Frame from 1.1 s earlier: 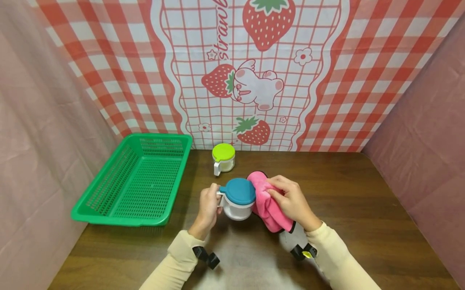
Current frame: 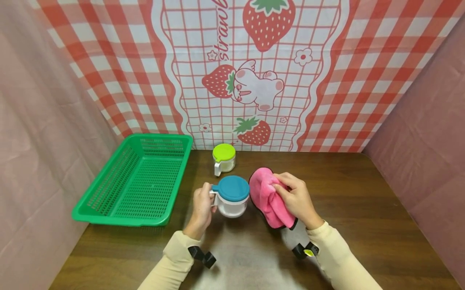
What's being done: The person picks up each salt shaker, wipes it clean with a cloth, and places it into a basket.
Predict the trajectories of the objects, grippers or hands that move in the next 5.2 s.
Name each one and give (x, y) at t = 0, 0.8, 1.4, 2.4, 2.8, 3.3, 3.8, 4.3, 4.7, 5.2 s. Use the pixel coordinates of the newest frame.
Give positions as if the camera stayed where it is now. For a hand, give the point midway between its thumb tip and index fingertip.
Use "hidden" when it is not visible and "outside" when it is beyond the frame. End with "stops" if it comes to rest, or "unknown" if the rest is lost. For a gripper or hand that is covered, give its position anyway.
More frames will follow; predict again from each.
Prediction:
blue-lidded salt shaker: (232, 197) (229, 192) (225, 189) (213, 173) (205, 166) (195, 159) (183, 152) (173, 146) (167, 144) (161, 143)
pink cloth: (272, 199) (277, 197) (284, 198) (295, 197) (297, 198) (298, 199) (299, 201) (302, 203) (303, 203) (306, 204)
left hand: (215, 191) (211, 189) (207, 185) (192, 172) (184, 166) (172, 161) (161, 154) (152, 149) (148, 147) (143, 147)
right hand: (275, 181) (280, 182) (287, 182) (297, 181) (299, 183) (301, 184) (302, 185) (305, 187) (305, 187) (309, 188)

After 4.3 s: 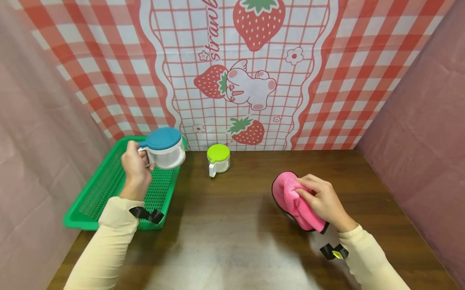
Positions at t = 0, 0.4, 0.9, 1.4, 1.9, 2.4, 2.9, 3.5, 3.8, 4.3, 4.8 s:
blue-lidded salt shaker: (166, 148) (159, 146) (153, 145) (147, 146) (145, 148) (140, 150) (139, 151) (139, 155) (141, 157) stops
left hand: (144, 151) (140, 150) (135, 149) (131, 149) (130, 150) (127, 151) (126, 151) (127, 154) (129, 156) (132, 156) (136, 159)
right hand: (299, 186) (299, 186) (303, 187) (304, 187) (306, 187) (307, 188) (309, 188) (308, 189) (308, 189) (307, 189) (303, 190)

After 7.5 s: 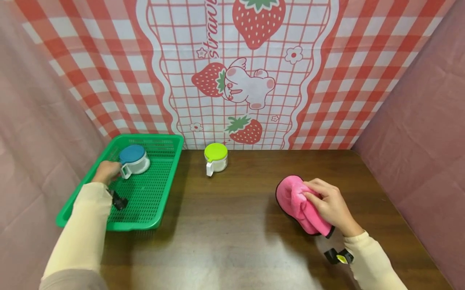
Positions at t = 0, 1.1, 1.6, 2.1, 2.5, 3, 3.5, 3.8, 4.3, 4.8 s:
left hand: (126, 169) (125, 156) (132, 145) (140, 135) (147, 132) (157, 131) (168, 134) (174, 135) (182, 138) (187, 140)

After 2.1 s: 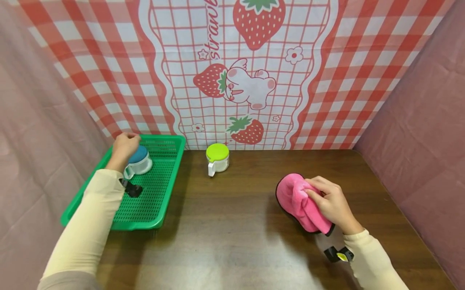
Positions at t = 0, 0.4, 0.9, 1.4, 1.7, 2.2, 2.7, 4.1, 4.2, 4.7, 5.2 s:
left hand: (143, 136) (149, 133) (160, 131) (170, 134) (176, 135) (183, 138) (189, 140) (207, 151) (207, 154) (211, 163) (216, 166)

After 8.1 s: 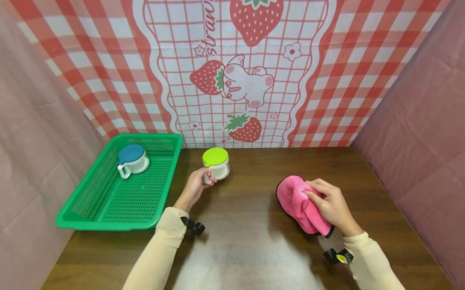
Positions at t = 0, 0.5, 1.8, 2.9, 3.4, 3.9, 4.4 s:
lime-lidded salt shaker: (217, 164) (219, 164) (234, 167) (246, 172) (251, 173) stops
pink cloth: (302, 205) (301, 205) (293, 195) (279, 192) (275, 193) (271, 194) (269, 197)
left hand: (214, 172) (215, 173) (227, 177) (237, 181) (242, 182) stops
right hand: (307, 189) (307, 188) (301, 179) (285, 175) (277, 175) (274, 176) (268, 179)

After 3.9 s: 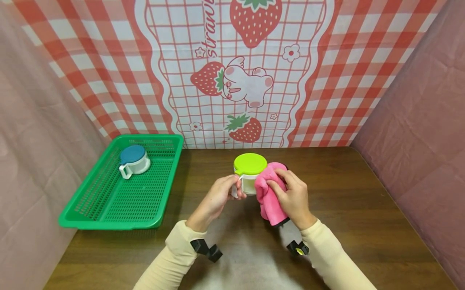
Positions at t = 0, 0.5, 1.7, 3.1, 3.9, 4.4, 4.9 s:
pink cloth: (271, 193) (268, 196) (263, 198) (265, 195) (262, 191) (266, 189) (267, 190)
right hand: (274, 176) (268, 178) (261, 184) (272, 174) (266, 175) (270, 174) (271, 173)

